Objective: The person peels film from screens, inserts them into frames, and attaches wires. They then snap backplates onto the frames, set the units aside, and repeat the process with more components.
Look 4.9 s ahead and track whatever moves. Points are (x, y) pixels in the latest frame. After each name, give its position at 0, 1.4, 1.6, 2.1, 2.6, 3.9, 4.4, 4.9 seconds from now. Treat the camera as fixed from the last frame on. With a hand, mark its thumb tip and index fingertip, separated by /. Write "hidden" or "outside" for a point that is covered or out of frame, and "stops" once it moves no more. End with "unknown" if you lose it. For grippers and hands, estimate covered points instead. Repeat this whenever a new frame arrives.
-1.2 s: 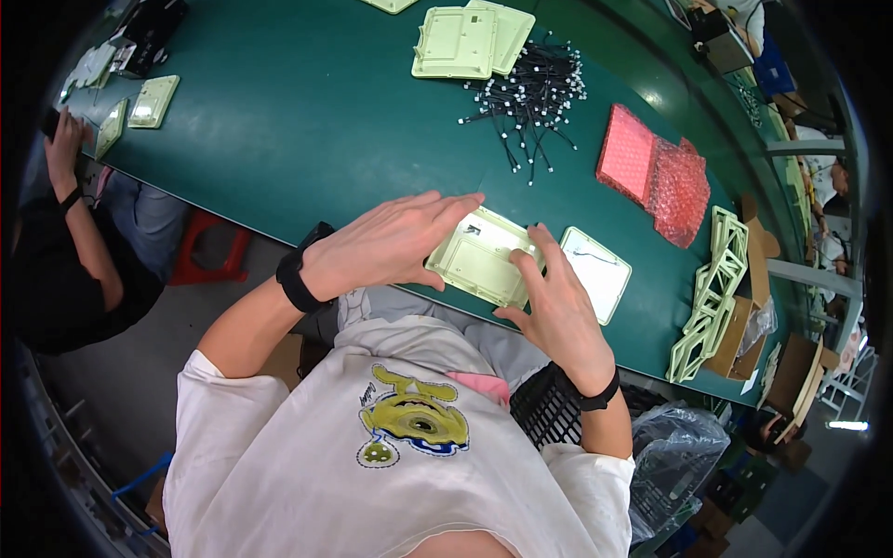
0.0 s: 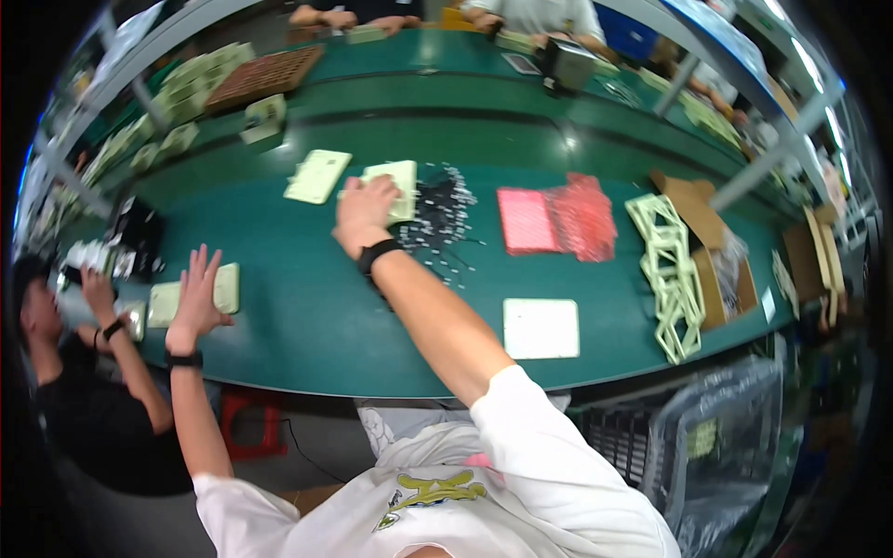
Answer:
pale green backplate: (389, 190) (540, 327) (544, 329) (550, 325) (513, 333) (259, 280) stops
pale green frame with white screen and wire: (541, 328) hidden hidden hidden (507, 340) hidden hidden hidden
empty pale green frame: hidden hidden hidden hidden hidden (680, 281) (681, 263) (459, 335)
left hand: (224, 315)/(220, 251) (504, 359)/(511, 312) (502, 366)/(512, 317) (503, 366)/(513, 316) (480, 365)/(489, 307) (324, 332)/(333, 269) (532, 342)/(537, 327) (416, 311)/(425, 305)
right hand: (344, 221)/(364, 182) (558, 359)/(539, 321) (564, 359)/(546, 323) (562, 362)/(545, 323) (527, 373)/(516, 313) (680, 286)/(686, 286) (678, 271)/(684, 269) (468, 374)/(459, 365)

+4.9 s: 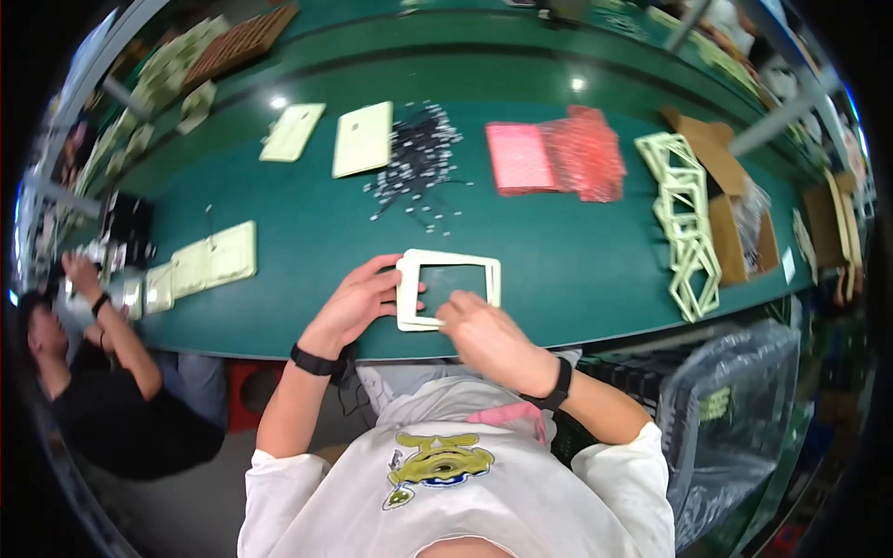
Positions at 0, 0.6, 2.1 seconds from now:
empty pale green frame: (449, 289) (514, 293) (511, 289)
empty pale green frame: (444, 296) (408, 317) (411, 314)
left hand: (397, 267)/(409, 259) (348, 330)/(367, 320) (513, 160)/(497, 126)
right hand: (458, 333)/(448, 323) (514, 328)/(516, 313) (536, 155)/(542, 152)

